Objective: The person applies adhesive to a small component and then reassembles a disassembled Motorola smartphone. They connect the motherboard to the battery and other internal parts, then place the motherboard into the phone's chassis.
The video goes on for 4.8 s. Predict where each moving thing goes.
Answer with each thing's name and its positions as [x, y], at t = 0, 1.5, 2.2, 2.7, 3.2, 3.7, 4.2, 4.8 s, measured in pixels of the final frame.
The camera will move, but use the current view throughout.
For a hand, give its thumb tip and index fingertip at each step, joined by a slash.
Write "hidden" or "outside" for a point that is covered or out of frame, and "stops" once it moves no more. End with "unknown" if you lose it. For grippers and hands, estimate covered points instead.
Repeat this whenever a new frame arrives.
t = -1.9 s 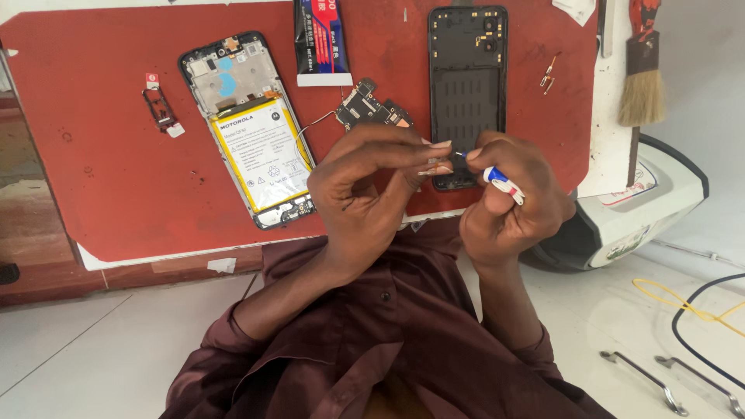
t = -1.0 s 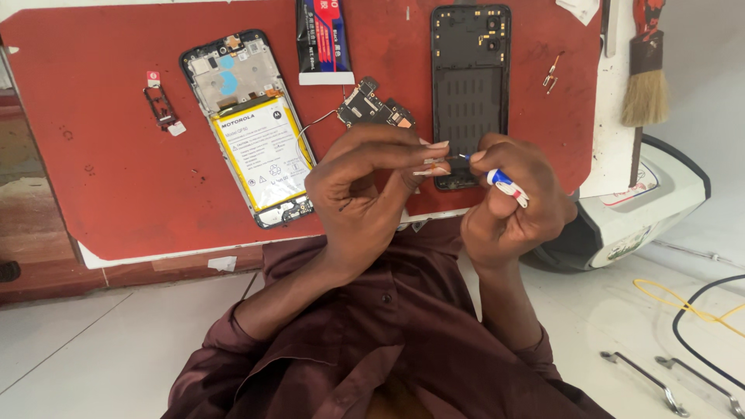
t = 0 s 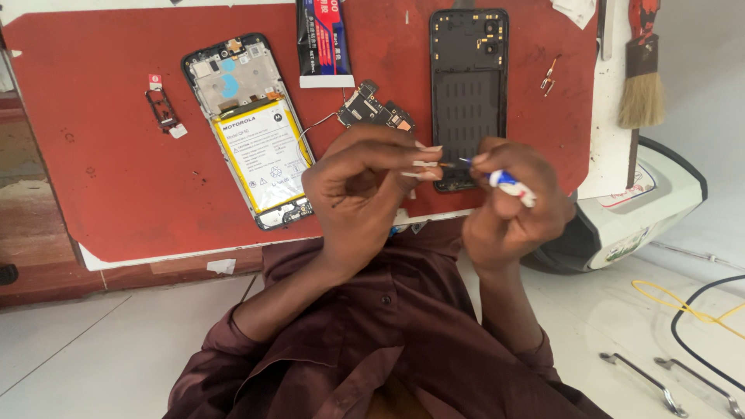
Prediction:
small blue and white glue tube: [509, 184] hidden outside stops
thin orange flex cable: [443, 165] [257, 140] [275, 159] [301, 188] [313, 164] [333, 168] [334, 165] [377, 179]
left hand: [418, 161]/[419, 161] [244, 149]/[233, 149] [263, 168]/[250, 168] [301, 166]/[277, 167] [301, 157]/[287, 152] [313, 176]/[308, 144] [326, 168]/[312, 144] [319, 175]/[294, 140]
right hand: [510, 196]/[495, 160] outside [334, 149]/[339, 129] [315, 189]/[337, 167] [316, 196]/[340, 184] [352, 173]/[343, 173] [341, 173]/[339, 168] [370, 167]/[388, 162]

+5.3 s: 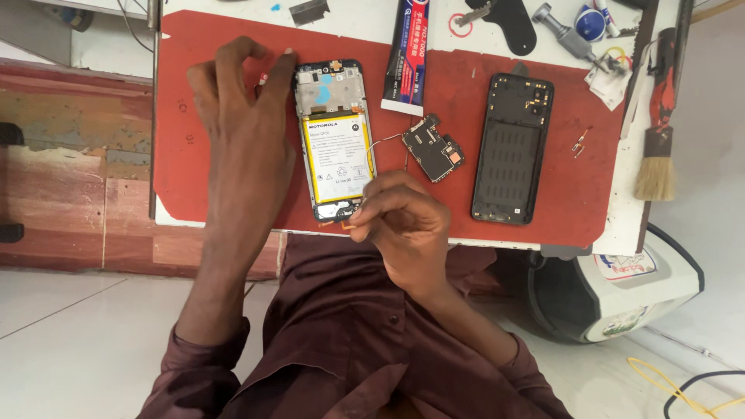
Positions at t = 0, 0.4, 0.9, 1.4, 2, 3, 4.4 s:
thin orange flex cable: [347, 226] [327, 222] [375, 232] [449, 171] [454, 164] [451, 168] [452, 175]
Motorola phone chassis with battery: [336, 141] [330, 136] [355, 138] [423, 182] [426, 180] [428, 183] [440, 177]
black phone motherboard: [433, 149] [433, 149] [433, 149] [443, 167] [446, 168] [447, 172] hidden
left hand: [266, 109]/[290, 62] [291, 59]/[288, 46] [302, 93]/[331, 31] [416, 227]/[442, 99] [417, 223]/[447, 96] [438, 200]/[448, 102] [445, 202]/[453, 111]
right hand: [357, 220]/[363, 215] [339, 218]/[346, 211] [403, 229]/[410, 217] [469, 169]/[474, 159] [477, 157]/[479, 150] [468, 163]/[473, 155] [468, 173]/[489, 135]

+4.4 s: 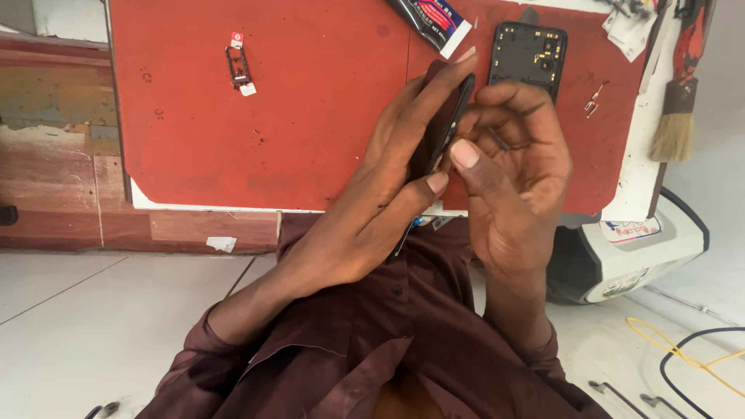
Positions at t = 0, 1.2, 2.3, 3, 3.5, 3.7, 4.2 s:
left hand: [438, 183]/[444, 77] [437, 195]/[439, 98] [438, 194]/[437, 106] [444, 198]/[451, 115] [437, 194]/[436, 107] [436, 192]/[432, 104] [432, 202]/[448, 100]
right hand: [464, 148]/[487, 103] [477, 144]/[481, 97] [470, 159]/[477, 101] [463, 153]/[475, 103] [472, 144]/[473, 98] [470, 128]/[470, 88] [464, 131]/[470, 97]

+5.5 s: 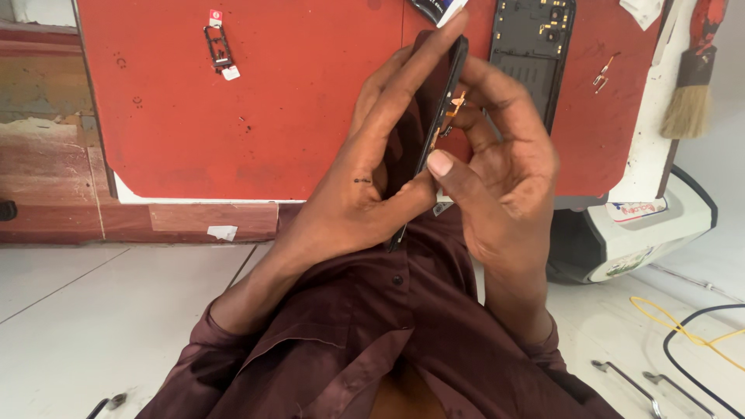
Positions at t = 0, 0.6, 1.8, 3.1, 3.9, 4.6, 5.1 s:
thin orange flex cable: [446, 121] [451, 123] [449, 122] [452, 122] [464, 133] [438, 105] [439, 107]
black phone motherboard: [451, 118] [458, 109] [454, 110] [457, 111] [398, 91] [449, 99] [451, 100]
left hand: [424, 185]/[425, 75] [432, 189]/[433, 89] [428, 188]/[425, 80] [429, 187]/[430, 84] [437, 192]/[443, 100] [425, 171]/[402, 61] [427, 175]/[409, 67]
right hand: [431, 154]/[464, 71] [436, 161]/[468, 82] [439, 161]/[465, 80] [443, 159]/[465, 85] [447, 164]/[475, 83] [434, 132]/[447, 61] [436, 133]/[448, 62]

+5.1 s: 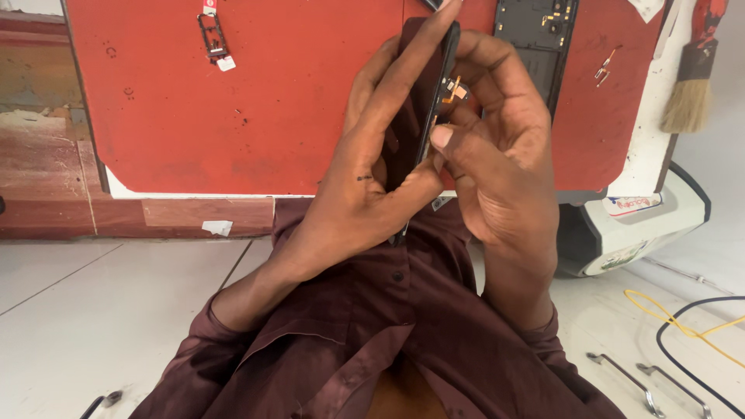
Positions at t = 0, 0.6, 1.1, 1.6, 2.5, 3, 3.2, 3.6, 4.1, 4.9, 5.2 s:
thin orange flex cable: [443, 101] [440, 102] [442, 104] [446, 104] [452, 107] [455, 110] [456, 110] [461, 111] [453, 109] [442, 102] [440, 85]
black phone motherboard: [455, 94] [450, 90] [448, 94] [448, 96] [457, 101] [460, 99] [461, 99] [460, 100] [460, 101] [448, 98] [444, 107]
left hand: [430, 171]/[414, 59] [422, 177]/[413, 47] [423, 175]/[412, 58] [427, 175]/[421, 71] [437, 178]/[426, 73] [448, 180]/[433, 90] [445, 179]/[433, 88] [441, 178]/[438, 80] [430, 184]/[431, 77] [432, 171]/[419, 57] [449, 139]/[427, 20]
right hand: [439, 128]/[452, 56] [440, 123]/[451, 54] [439, 134]/[454, 54] [444, 128]/[455, 47] [437, 153]/[455, 65] [440, 153]/[459, 65] [442, 153]/[463, 64] [447, 155]/[469, 72] [456, 143]/[463, 64] [443, 137]/[454, 64] [467, 148]/[479, 124]

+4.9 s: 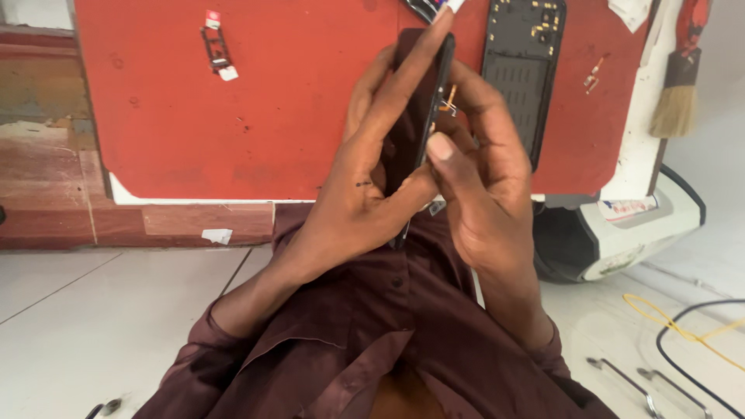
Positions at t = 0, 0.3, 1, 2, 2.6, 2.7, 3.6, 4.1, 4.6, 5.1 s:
thin orange flex cable: [442, 109] [441, 93] [464, 130] [467, 133] [415, 101] [417, 101] [428, 104] [425, 115] [435, 120] [432, 119]
Motorola phone chassis with battery: [416, 133] [424, 124] [441, 130] [443, 129] [432, 132] [439, 134] [449, 140] [452, 155] stops
black phone motherboard: [448, 105] [445, 114] [412, 84] [410, 88] hidden hidden hidden hidden hidden hidden
left hand: [433, 175]/[421, 66] [450, 145]/[428, 31] [446, 188]/[448, 89] [451, 191]/[461, 97] [383, 121]/[419, 20] [385, 110]/[423, 22] [404, 126]/[435, 59] [395, 134]/[433, 85] [407, 141]/[428, 87] [413, 146]/[429, 85]
right hand: [444, 143]/[454, 72] [467, 154]/[479, 130] [459, 158]/[466, 165] [458, 161]/[471, 169] [484, 110]/[519, 57] [480, 116]/[506, 64] [492, 118]/[507, 78] stops

